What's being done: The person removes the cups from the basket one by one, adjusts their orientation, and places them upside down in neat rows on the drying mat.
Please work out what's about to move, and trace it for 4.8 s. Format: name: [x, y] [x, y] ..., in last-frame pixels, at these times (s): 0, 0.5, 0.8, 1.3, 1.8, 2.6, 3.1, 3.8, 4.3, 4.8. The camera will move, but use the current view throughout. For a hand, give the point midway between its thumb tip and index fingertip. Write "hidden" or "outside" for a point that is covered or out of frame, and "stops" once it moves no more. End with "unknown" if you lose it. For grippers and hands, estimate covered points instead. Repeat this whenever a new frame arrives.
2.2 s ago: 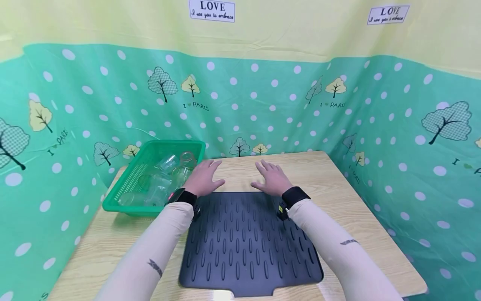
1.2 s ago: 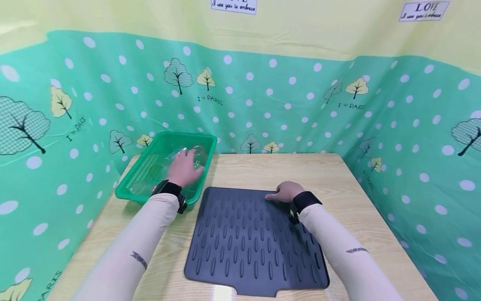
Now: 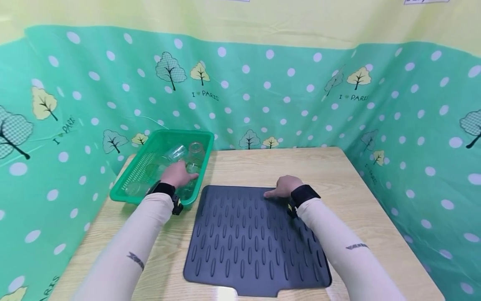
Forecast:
small green-tinted glass: [189, 172] [190, 170] [187, 162] [209, 161] [222, 186] [223, 194] [224, 196] [222, 197] stops
left hand: [187, 169] [187, 168] [183, 157] [207, 158] [218, 184] [222, 191] [221, 194] [223, 189] [219, 177] [215, 176]

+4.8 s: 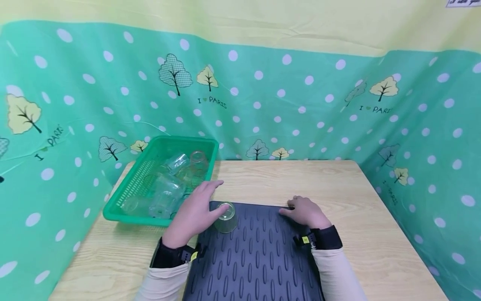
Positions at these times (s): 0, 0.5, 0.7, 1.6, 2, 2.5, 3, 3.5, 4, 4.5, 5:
frosted pale green cup: [135, 206] [135, 206] [135, 206] [135, 206] [135, 206] [149, 199] [149, 198] [148, 197] [146, 175] [224, 183] [248, 193]
left hand: [222, 194] [220, 196] [211, 192] [141, 201] [141, 205] [150, 202] [151, 200] [147, 202] [142, 175] [220, 183] [245, 195]
right hand: [282, 209] [282, 210] [283, 210] [284, 210] [284, 209] [285, 210] [284, 206] [286, 207] [280, 182] [256, 193] [251, 197]

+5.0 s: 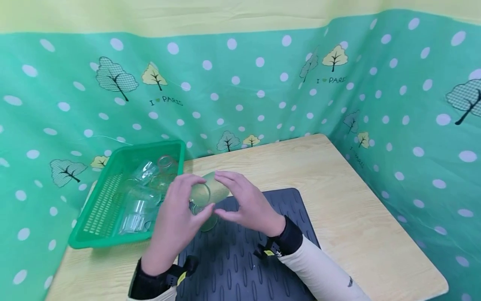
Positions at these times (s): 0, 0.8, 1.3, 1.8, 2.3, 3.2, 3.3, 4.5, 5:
frosted pale green cup: [210, 191] [215, 198] [216, 197] [218, 195] [220, 194] [227, 199] [227, 200] [232, 211] [234, 211]
left hand: [204, 194] [211, 202] [211, 200] [177, 187] [178, 186] [179, 187] [179, 187] [179, 188] [183, 190]
right hand: [211, 195] [213, 199] [214, 198] [215, 196] [217, 195] [224, 199] [225, 201] [230, 213] [233, 212]

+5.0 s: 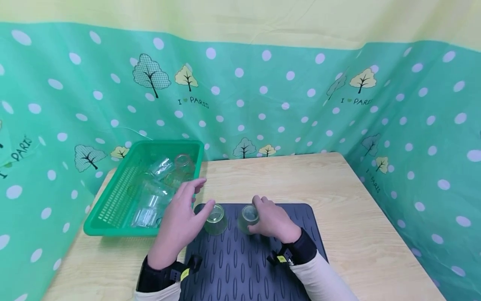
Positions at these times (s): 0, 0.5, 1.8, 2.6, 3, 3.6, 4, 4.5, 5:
left hand: [206, 190] [209, 192] [140, 200] [149, 215] [150, 210] [149, 210] [149, 211] [149, 213] [146, 206]
right hand: [248, 219] [249, 221] [249, 224] [248, 224] [248, 223] [248, 223] [246, 221] [245, 192] [248, 189]

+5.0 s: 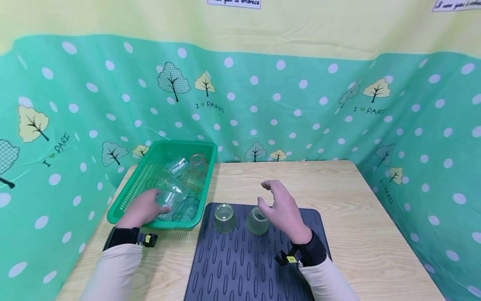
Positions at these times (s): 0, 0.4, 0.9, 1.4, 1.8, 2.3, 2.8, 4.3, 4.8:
large clear faceted glass: [172, 195] [168, 194] [181, 189] [209, 184] [229, 189] [241, 191] [248, 192] [274, 172] [301, 198]
left hand: [161, 202] [155, 196] [174, 180] [202, 181] [219, 190] [227, 191] [232, 194] [216, 181] [207, 176]
right hand: [257, 192] [258, 191] [258, 191] [254, 194] [245, 200] [240, 202] [240, 203] [282, 175] [298, 190]

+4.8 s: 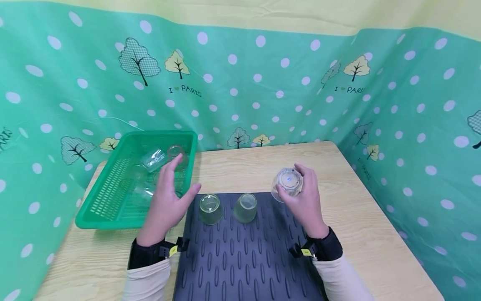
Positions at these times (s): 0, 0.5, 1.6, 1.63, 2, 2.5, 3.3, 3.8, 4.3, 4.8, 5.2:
large clear faceted glass: [287, 185] [277, 198] stops
small clear glass: [144, 192] [144, 192] [144, 192] [144, 192] [147, 194] [151, 197] [155, 196] [153, 197] [152, 196] [153, 196] [161, 172]
left hand: [186, 169] [184, 172] [147, 184] [146, 185] [146, 197] [145, 199] [146, 198] [145, 201] [144, 200] [146, 200] [156, 174]
right hand: [284, 177] [275, 189] stops

